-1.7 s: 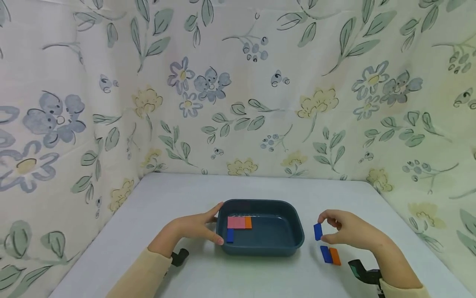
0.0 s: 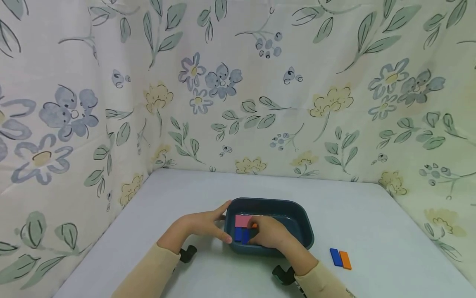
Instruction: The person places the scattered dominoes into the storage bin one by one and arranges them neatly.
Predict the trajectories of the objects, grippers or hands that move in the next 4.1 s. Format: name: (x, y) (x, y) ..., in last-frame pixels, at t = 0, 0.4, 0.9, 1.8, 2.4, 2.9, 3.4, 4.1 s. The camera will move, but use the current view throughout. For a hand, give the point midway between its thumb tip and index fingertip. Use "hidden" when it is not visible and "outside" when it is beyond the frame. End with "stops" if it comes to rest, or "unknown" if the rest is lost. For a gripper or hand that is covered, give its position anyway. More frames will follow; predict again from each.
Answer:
blue domino: (336, 257) (336, 257) (336, 257) (336, 257) (336, 257) (336, 257) (336, 257) (330, 245)
right hand: (247, 238) (246, 239) (246, 238) (262, 235) (288, 233) (322, 244) (336, 257) (331, 249)

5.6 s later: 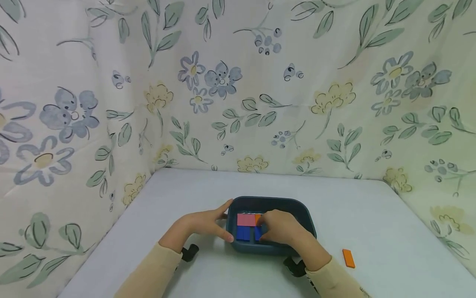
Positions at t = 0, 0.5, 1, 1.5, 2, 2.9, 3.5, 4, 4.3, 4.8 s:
orange domino: (349, 258) (349, 258) (349, 258) (349, 258) (349, 258) (349, 258) (349, 258) (349, 258) (348, 258) (337, 246)
right hand: (259, 236) (254, 237) (253, 237) (248, 238) (248, 236) (265, 232) (303, 224) (342, 249) (354, 260) (340, 249)

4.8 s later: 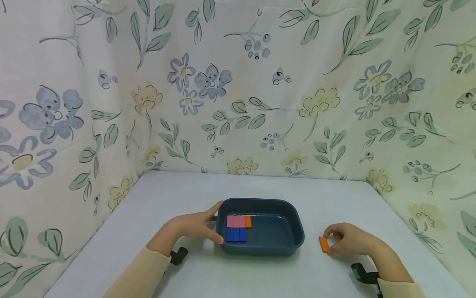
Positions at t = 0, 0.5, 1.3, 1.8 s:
orange domino: (324, 244) (317, 230) (258, 231) (250, 236)
right hand: (327, 247) (319, 232) (259, 235) (253, 239)

